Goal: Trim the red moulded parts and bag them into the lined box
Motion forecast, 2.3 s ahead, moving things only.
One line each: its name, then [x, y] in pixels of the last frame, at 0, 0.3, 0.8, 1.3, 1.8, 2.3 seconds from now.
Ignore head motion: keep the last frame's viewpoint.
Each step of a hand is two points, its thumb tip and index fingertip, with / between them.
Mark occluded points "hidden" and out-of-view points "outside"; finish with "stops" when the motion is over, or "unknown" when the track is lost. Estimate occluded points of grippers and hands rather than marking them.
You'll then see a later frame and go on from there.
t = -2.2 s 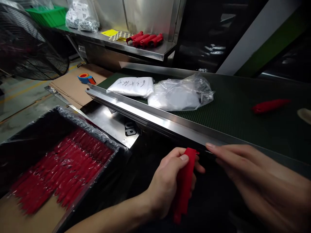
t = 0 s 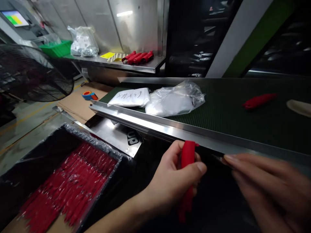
red moulded handle: [187, 180] [194, 182] [197, 183] [196, 189] [224, 200] [202, 198]
slim trimming knife: [224, 161] [233, 167] [237, 167] [224, 167] [224, 156] [230, 170]
left hand: [208, 161]/[197, 157] [217, 176]/[201, 169] [220, 176]/[204, 171] [220, 181]/[214, 182] [240, 225]/[229, 204] [216, 176]/[241, 219]
right hand: [238, 174]/[231, 162] [235, 178]/[222, 160] [235, 180]/[224, 161] [238, 183]/[226, 168] [243, 176]/[231, 160] [244, 190]/[238, 177]

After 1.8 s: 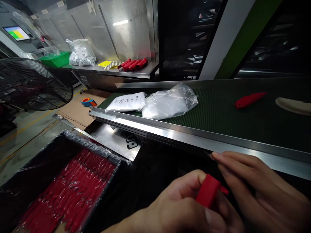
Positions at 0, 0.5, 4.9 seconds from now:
red moulded handle: [207, 196] [187, 196] hidden
slim trimming knife: [212, 156] [217, 168] hidden
left hand: [217, 217]/[212, 199] [200, 174]/[221, 212] unknown
right hand: [229, 174]/[216, 159] [231, 187]/[221, 174] unknown

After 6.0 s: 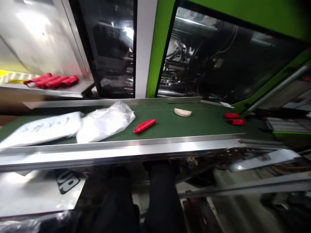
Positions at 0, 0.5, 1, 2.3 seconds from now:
red moulded handle: hidden hidden [133, 182] [130, 209]
slim trimming knife: hidden hidden [216, 171] [144, 178]

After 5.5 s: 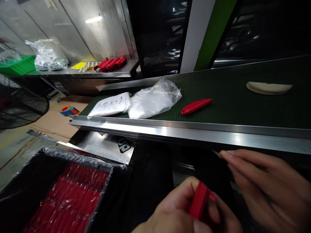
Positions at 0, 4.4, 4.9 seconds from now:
red moulded handle: [199, 204] hidden [135, 162]
slim trimming knife: [222, 156] [221, 116] [221, 116]
right hand: [240, 182]/[227, 163] [150, 108]/[154, 108] [151, 158]/[149, 163]

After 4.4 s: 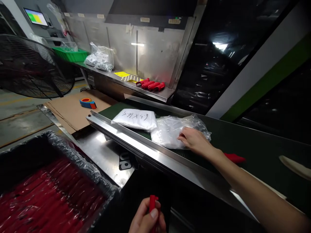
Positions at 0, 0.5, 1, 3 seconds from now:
red moulded handle: hidden [170, 209] [175, 225] outside
small clear plastic bag: hidden [187, 209] outside outside
right hand: [178, 138]/[181, 140] [193, 215]/[189, 221] outside unknown

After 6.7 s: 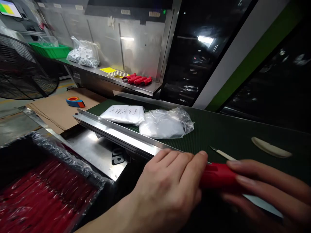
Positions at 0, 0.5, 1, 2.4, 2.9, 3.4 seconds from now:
red moulded handle: [218, 177] [183, 186] [151, 193] [150, 224] [171, 204] [187, 226]
small clear plastic bag: hidden hidden hidden [169, 225] outside [168, 225]

